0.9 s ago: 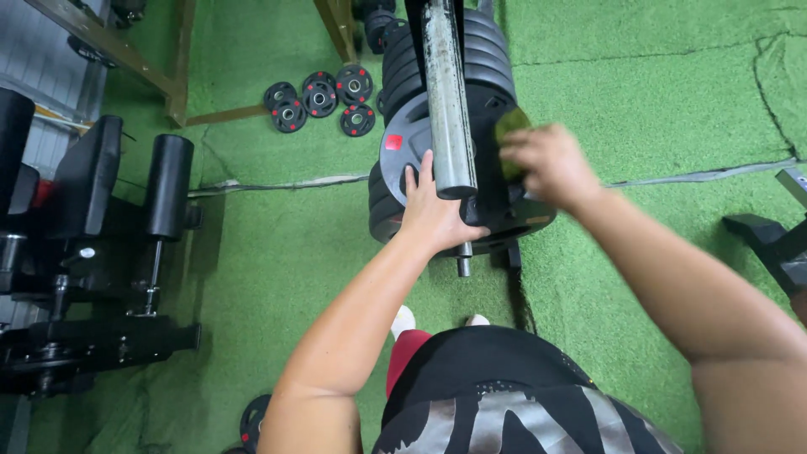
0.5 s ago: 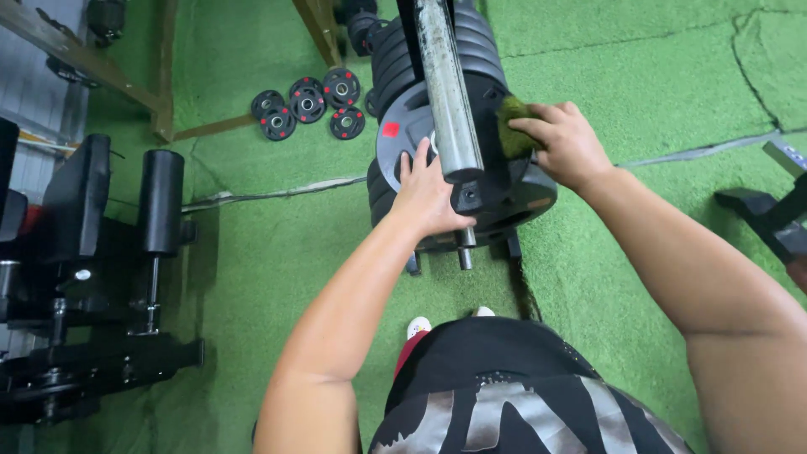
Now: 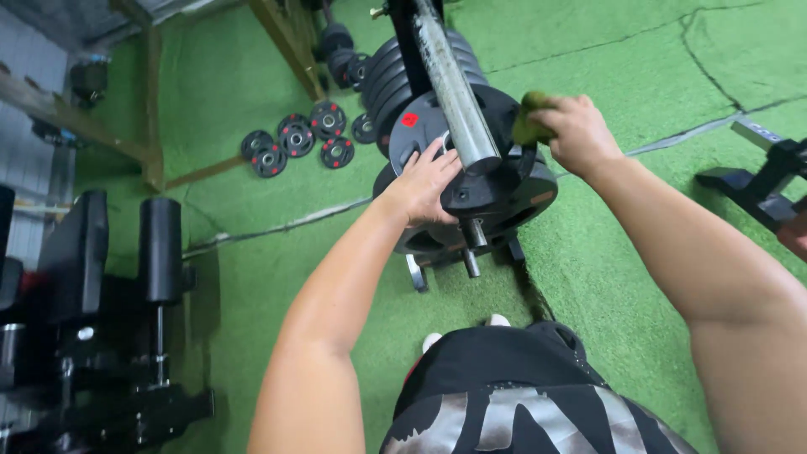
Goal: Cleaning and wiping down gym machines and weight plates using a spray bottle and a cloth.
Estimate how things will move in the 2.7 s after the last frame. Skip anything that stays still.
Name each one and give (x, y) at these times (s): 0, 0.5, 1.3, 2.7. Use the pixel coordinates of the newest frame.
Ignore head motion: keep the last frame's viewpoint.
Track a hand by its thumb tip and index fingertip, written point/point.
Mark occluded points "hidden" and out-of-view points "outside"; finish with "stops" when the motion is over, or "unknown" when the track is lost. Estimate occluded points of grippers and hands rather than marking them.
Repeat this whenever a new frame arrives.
olive green cloth: (531, 119) (505, 118) (396, 141) (425, 119)
left hand: (450, 227)/(465, 157) (478, 214)/(455, 157) (393, 159)/(404, 156) (422, 119)/(428, 114)
right hand: (545, 142)/(519, 128) (517, 154)/(496, 128) (409, 156)/(387, 138) (436, 149)/(421, 125)

